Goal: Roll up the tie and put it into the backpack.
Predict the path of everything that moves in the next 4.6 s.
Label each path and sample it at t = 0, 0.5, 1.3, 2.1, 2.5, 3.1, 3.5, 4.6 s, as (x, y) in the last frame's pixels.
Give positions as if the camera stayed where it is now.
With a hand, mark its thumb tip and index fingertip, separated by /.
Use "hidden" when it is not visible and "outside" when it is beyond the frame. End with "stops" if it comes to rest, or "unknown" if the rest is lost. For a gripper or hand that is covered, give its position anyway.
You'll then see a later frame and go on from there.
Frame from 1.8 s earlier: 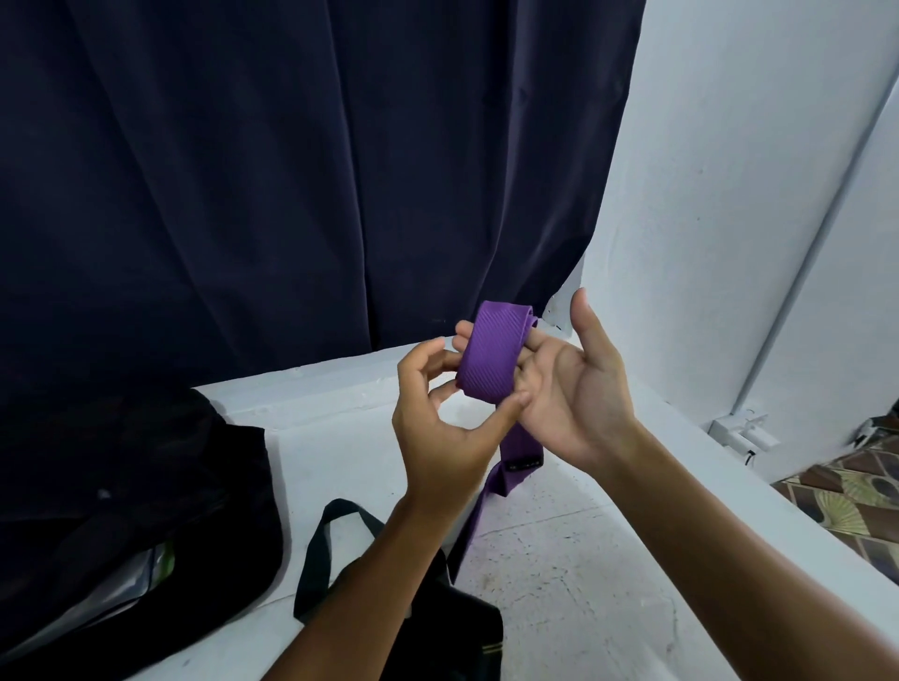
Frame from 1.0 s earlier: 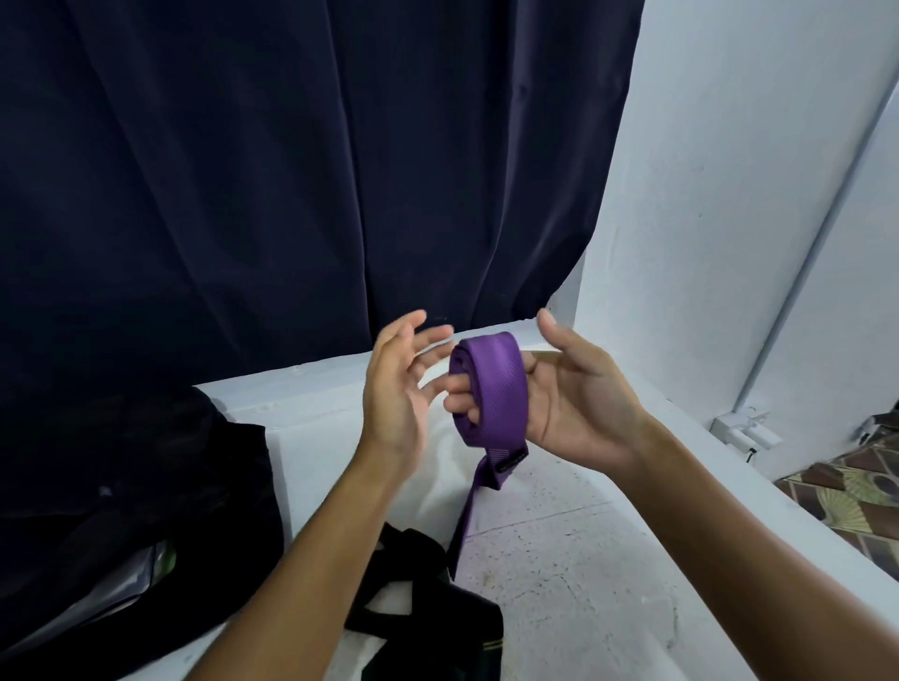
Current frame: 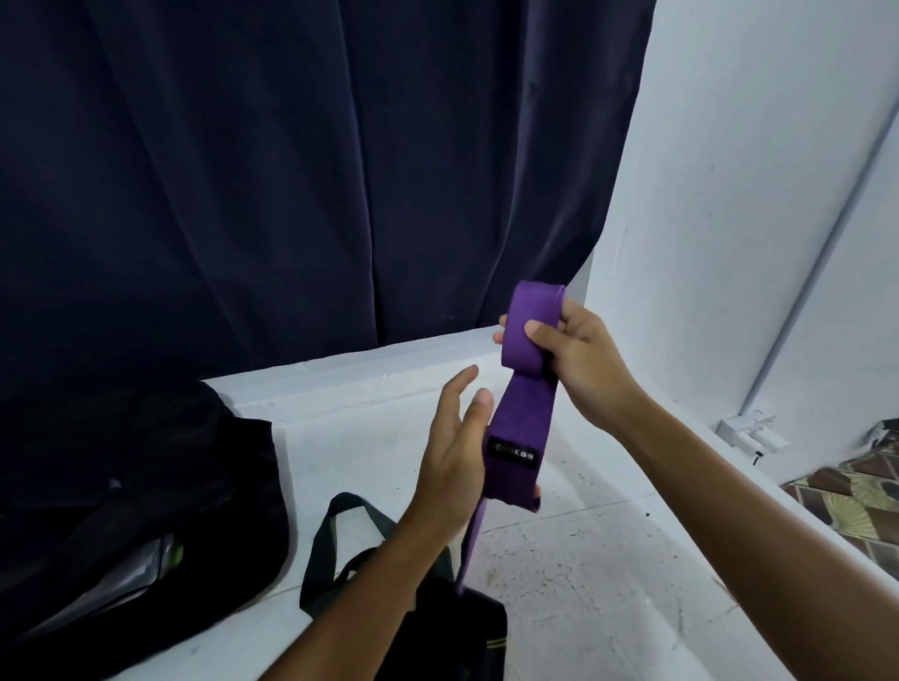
purple tie: (528, 368) (515, 471) (505, 422) (508, 416) (484, 419) (492, 495) (478, 476) (203, 493)
left hand: (489, 385)/(491, 365) (472, 382)/(473, 417) (460, 384)/(501, 383) (501, 459)/(461, 417) (448, 402)/(449, 402) (491, 445)/(487, 407) (476, 426)/(464, 408) (163, 474)/(127, 472)
right hand: (527, 327)/(514, 307) (498, 466)/(515, 482) (521, 347)/(492, 379) (505, 371)/(496, 365) (484, 398)/(474, 427) (495, 495)/(455, 484) (480, 464)/(467, 438) (211, 489)/(198, 491)

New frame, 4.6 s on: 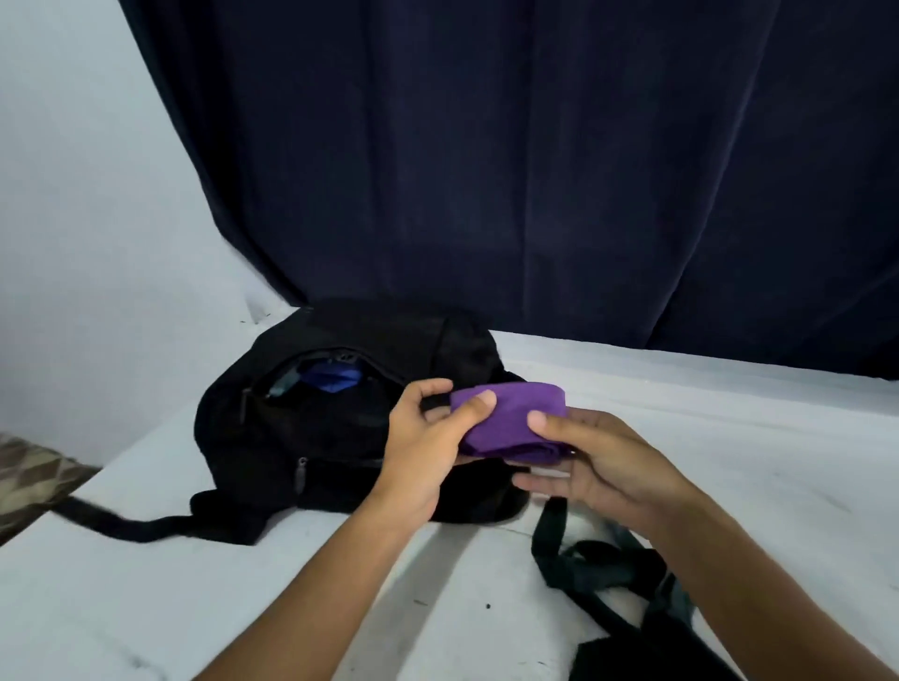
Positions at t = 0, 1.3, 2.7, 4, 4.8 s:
purple tie: (510, 421) (153, 344) (179, 353) (373, 440) (373, 440)
dark green tie: (632, 583) (632, 583) (632, 583) (648, 667) (636, 654)
black backpack: (337, 421) (262, 411) (212, 408) (431, 471) (431, 471)
left hand: (488, 394)/(459, 381) (341, 299)/(330, 309) (333, 306)/(327, 317) (603, 575)/(592, 566) (677, 422)/(655, 427)
right hand: (529, 422)/(504, 418) (310, 364)/(337, 371) (335, 365)/(346, 350) (681, 592)/(671, 573) (617, 564)/(611, 577)

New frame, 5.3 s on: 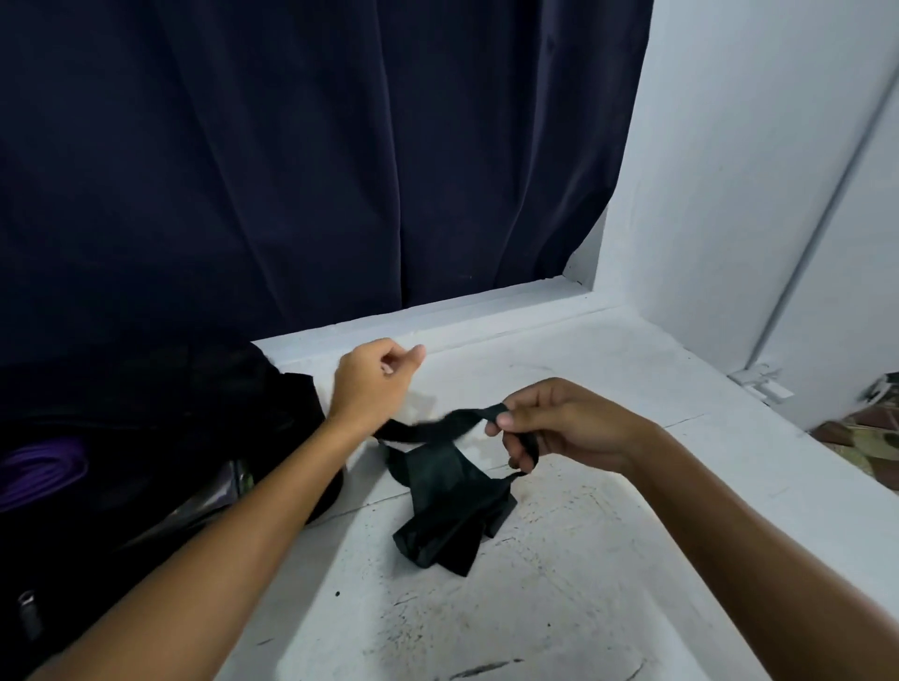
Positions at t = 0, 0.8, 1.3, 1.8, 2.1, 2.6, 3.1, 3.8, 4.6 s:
dark green tie: (452, 484) (461, 468) (496, 484) (471, 396) (483, 481) (488, 477) (524, 439) (527, 459) (437, 461)
left hand: (421, 349)/(413, 372) (465, 315)/(479, 336) (532, 340)/(561, 375) (417, 317)/(428, 361) (503, 373)/(525, 374) (518, 401)/(520, 401) (537, 453)/(522, 465) (523, 432)/(526, 482) (467, 359)/(482, 379)
right hand: (495, 422)/(490, 439) (546, 410)/(548, 429) (538, 414)/(540, 433) (594, 437)/(596, 454) (568, 404)/(553, 417) (564, 401)/(537, 407) (562, 374)/(542, 365) (545, 373)/(540, 348) (544, 399)/(518, 415)

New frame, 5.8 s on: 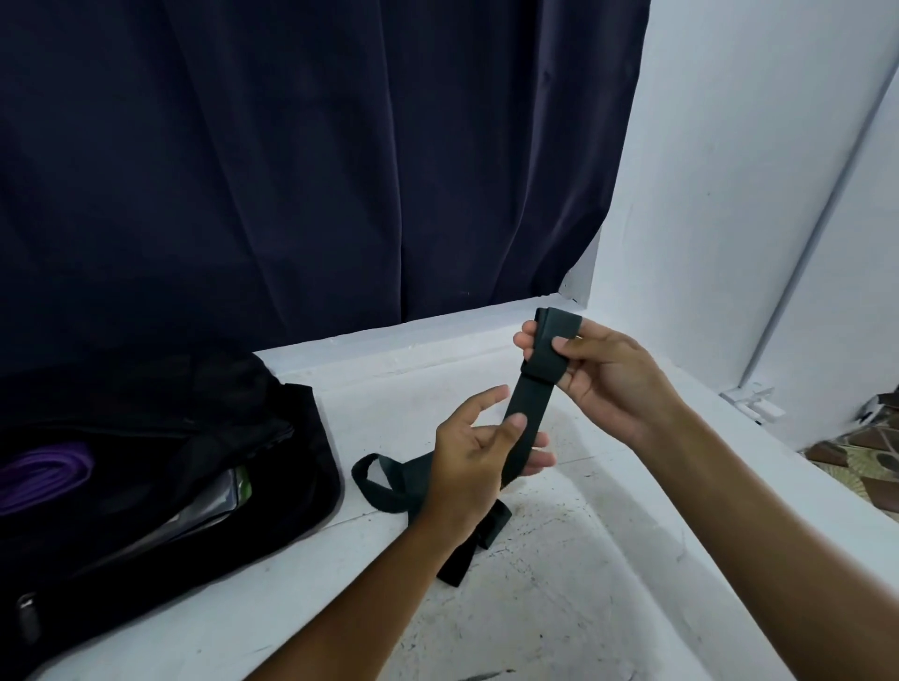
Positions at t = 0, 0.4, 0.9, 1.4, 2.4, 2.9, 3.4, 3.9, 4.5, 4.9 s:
dark green tie: (528, 404) (512, 417) (469, 449) (519, 382) (501, 408) (566, 427) (584, 362) (503, 404) (521, 352) (531, 377)
left hand: (520, 412)/(513, 384) (489, 405)/(487, 379) (471, 361)/(473, 402) (505, 397)/(498, 386) (439, 401)/(434, 439) (473, 320)/(476, 308) (588, 350)/(559, 325) (507, 336)/(498, 361) (517, 371)/(503, 369) (531, 405)/(506, 357)
right hand: (554, 346)/(535, 324) (532, 373)/(513, 352) (493, 465)/(494, 484) (544, 341)/(534, 369) (602, 278)/(580, 282) (585, 266)/(565, 275) (592, 249)/(562, 262) (585, 274)/(562, 282) (565, 281)/(537, 273) (550, 303)/(532, 292)

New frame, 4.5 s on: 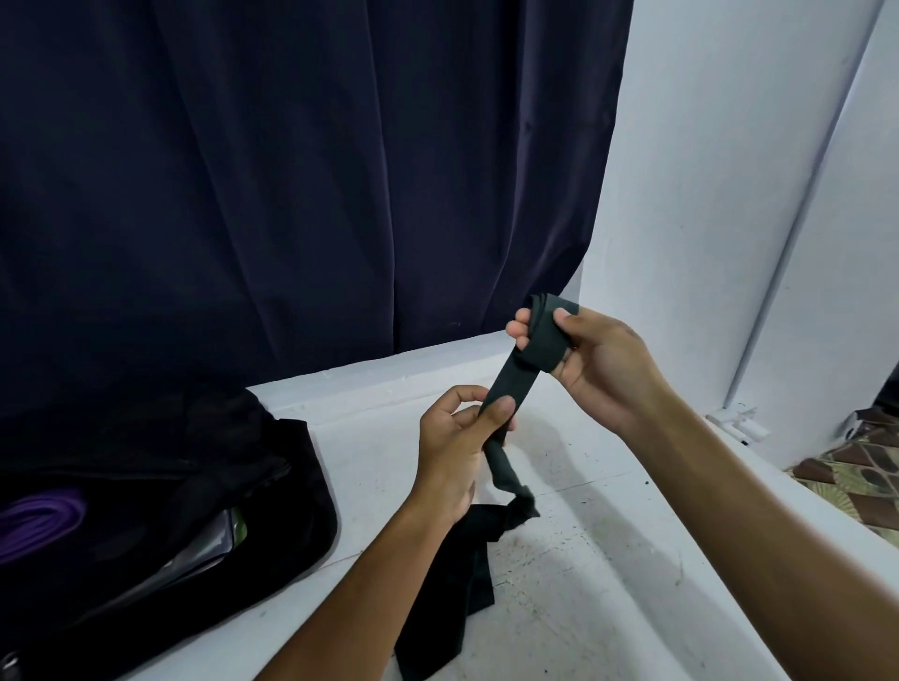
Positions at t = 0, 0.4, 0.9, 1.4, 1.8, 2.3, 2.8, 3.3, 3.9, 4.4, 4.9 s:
dark green tie: (515, 382) (525, 406) (475, 462) (481, 468) (485, 457) (480, 424) (479, 424) (424, 388) (495, 430) (487, 393) (520, 403)
left hand: (512, 400)/(498, 399) (527, 434)/(501, 387) (483, 425)/(483, 427) (477, 458)/(469, 441) (452, 474)/(447, 434) (465, 415)/(457, 428) (448, 517)/(433, 500) (408, 377)/(384, 311) (512, 372)/(506, 368) (469, 340)/(451, 364) (507, 375)/(482, 333)
right hand: (554, 315)/(527, 308) (541, 335)/(523, 324) (532, 413)/(545, 427) (537, 497)/(538, 498) (552, 464)/(569, 480) (560, 407)/(582, 437) (628, 249)/(619, 261) (610, 268)/(589, 285) (566, 300)/(539, 324) (544, 394)/(564, 426) (544, 289)/(524, 309)

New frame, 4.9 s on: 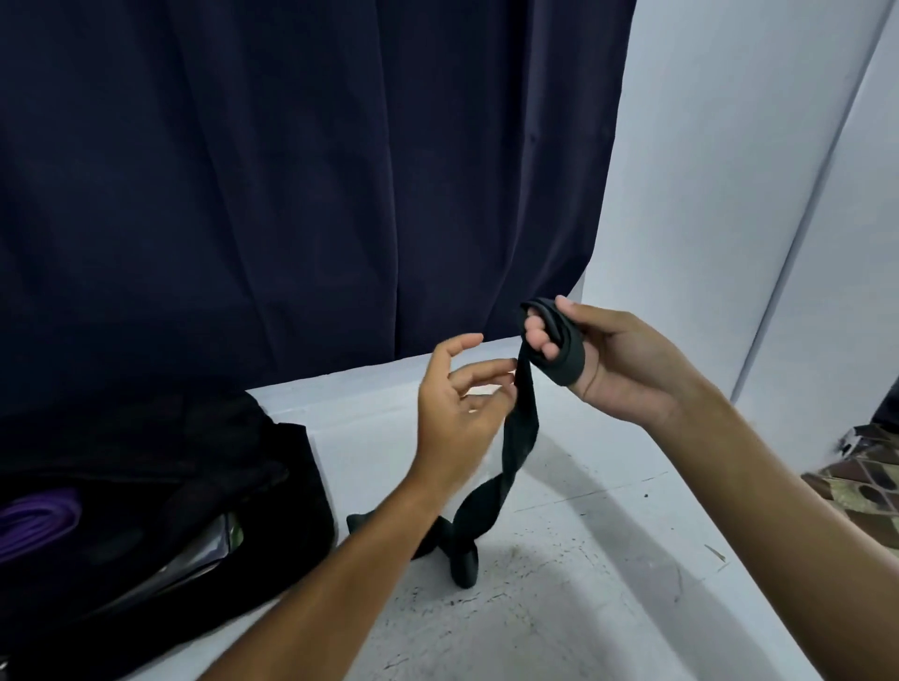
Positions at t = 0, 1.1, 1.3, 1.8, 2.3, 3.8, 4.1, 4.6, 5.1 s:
dark green tie: (523, 414) (515, 404) (516, 404) (523, 415) (443, 438) (522, 379) (534, 379) (507, 400) (470, 466)
left hand: (510, 385)/(486, 343) (513, 412)/(499, 379) (515, 427)/(497, 391) (509, 425)/(498, 399) (469, 417)/(461, 409) (529, 358)/(496, 316) (535, 391)/(514, 350) (488, 399)/(486, 377) (473, 454)/(480, 425)
right hand: (549, 300)/(529, 320) (548, 311)/(521, 321) (546, 313)/(517, 319) (533, 342)/(518, 331) (501, 435)/(513, 450) (542, 263)/(526, 292) (555, 275)/(528, 277) (521, 352)/(512, 359) (539, 490)/(549, 474)

